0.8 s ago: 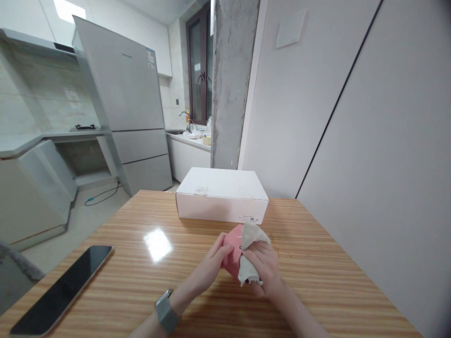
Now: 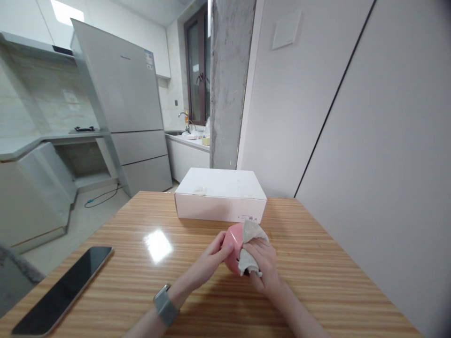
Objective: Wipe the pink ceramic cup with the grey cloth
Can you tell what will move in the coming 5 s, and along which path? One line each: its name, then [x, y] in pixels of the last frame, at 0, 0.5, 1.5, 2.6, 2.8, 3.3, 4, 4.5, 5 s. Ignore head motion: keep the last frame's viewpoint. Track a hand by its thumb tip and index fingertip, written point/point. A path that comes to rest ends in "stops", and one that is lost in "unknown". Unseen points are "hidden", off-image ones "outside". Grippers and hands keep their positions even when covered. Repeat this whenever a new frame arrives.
pink ceramic cup: [235, 248] [227, 257] [223, 266] [229, 253] [231, 258] [229, 242] [235, 243] [240, 249] [238, 244]
grey cloth: [252, 246] [244, 256] [240, 265] [250, 234] [249, 237] [245, 237] [252, 237] [254, 232] [253, 233]
left hand: [233, 243]/[239, 236] [230, 235]/[232, 248] [231, 235]/[236, 242] [218, 228]/[239, 240] [219, 228]/[241, 243] [215, 225]/[229, 224] [236, 247]/[226, 222] [225, 234]/[230, 227] [230, 240]/[227, 226]
right hand: [249, 270]/[239, 257] [240, 290]/[229, 267] [237, 302]/[227, 280] [251, 240]/[241, 239] [246, 241]/[237, 240] [249, 234]/[241, 231] [255, 231]/[245, 227] [255, 227]/[248, 224] [255, 229]/[248, 224]

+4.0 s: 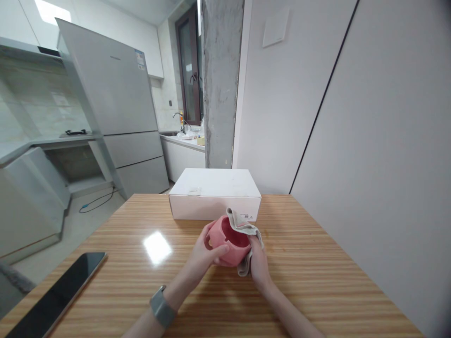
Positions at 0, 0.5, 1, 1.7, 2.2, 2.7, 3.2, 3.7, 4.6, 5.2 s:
pink ceramic cup: [229, 242] [235, 248] [233, 243] [238, 250] [232, 239] [235, 248] [232, 239] [235, 248] [235, 240] [230, 237]
left hand: [230, 246]/[221, 221] [220, 233]/[225, 227] [224, 239]/[222, 225] [220, 237]/[229, 229] [225, 239]/[218, 216] [222, 238]/[226, 226] [226, 240]/[221, 221] [223, 240]/[226, 223] [223, 241]/[220, 222] [234, 254]/[216, 219]

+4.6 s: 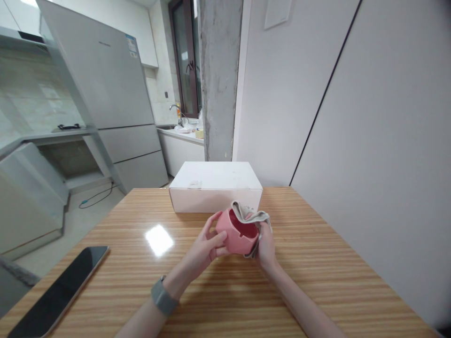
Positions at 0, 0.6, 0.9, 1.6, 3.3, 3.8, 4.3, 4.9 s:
pink ceramic cup: [237, 232] [232, 229] [236, 232] [233, 230] [222, 229] [239, 237] [224, 228] [234, 239]
grey cloth: [254, 220] [248, 223] [252, 221] [249, 221] [243, 228] [249, 211] [246, 227] [247, 215]
left hand: [226, 232]/[222, 214] [237, 245]/[218, 212] [227, 235]/[223, 214] [235, 242]/[215, 210] [225, 231]/[212, 218] [238, 247]/[230, 221] [233, 237]/[211, 214] [236, 249]/[224, 213]
right hand: [256, 219]/[248, 217] [251, 223]/[243, 222] [255, 220]/[248, 219] [251, 221]/[245, 219] [244, 230]/[240, 225] [259, 217]/[245, 221] [248, 224]/[241, 216] [251, 219]/[241, 217]

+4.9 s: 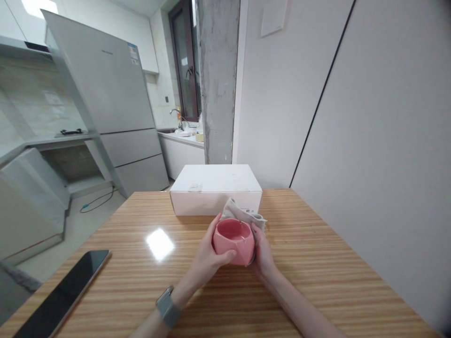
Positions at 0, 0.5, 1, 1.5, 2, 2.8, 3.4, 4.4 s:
pink ceramic cup: [234, 241] [220, 231] [231, 239] [221, 231] [233, 238] [235, 233] [227, 236] [228, 236]
grey cloth: [246, 217] [241, 230] [249, 220] [243, 228] [248, 215] [252, 216] [244, 218] [245, 218]
left hand: [235, 251]/[223, 215] [224, 233]/[205, 213] [234, 248]/[215, 213] [227, 234]/[204, 212] [234, 248]/[219, 212] [222, 227]/[227, 217] [221, 229]/[219, 218] [227, 237]/[219, 218]

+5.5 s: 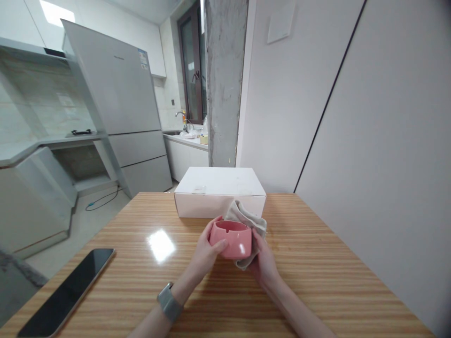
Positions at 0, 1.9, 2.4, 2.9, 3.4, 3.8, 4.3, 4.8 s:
pink ceramic cup: [231, 239] hidden [228, 246] [224, 233] [222, 231] [229, 232] stops
grey cloth: [250, 223] [246, 236] [248, 235] [247, 231] [244, 235] [248, 234] stops
right hand: [252, 227]/[242, 223] [253, 248]/[246, 223] [253, 246]/[244, 222] [248, 237]/[241, 225] [245, 235]/[237, 231] [246, 231]/[235, 238] [251, 228]/[238, 232] [250, 226]/[240, 223]

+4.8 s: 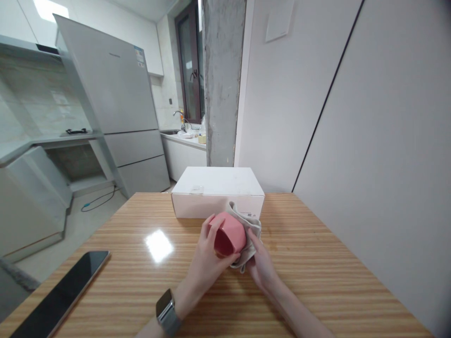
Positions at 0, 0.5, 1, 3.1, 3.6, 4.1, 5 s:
pink ceramic cup: [228, 235] [226, 235] [230, 235] [229, 243] [227, 239] [231, 246] [231, 240]
left hand: [237, 253]/[225, 218] [233, 244]/[216, 216] [237, 256]/[222, 217] [225, 240]/[219, 226] [229, 246]/[217, 219] [233, 267]/[229, 219] [242, 260]/[216, 215]
right hand: [248, 227]/[239, 223] [246, 229]/[236, 226] [248, 229]/[240, 224] [245, 237]/[235, 243] [246, 233]/[230, 238] [247, 228]/[234, 228] [248, 226]/[238, 224]

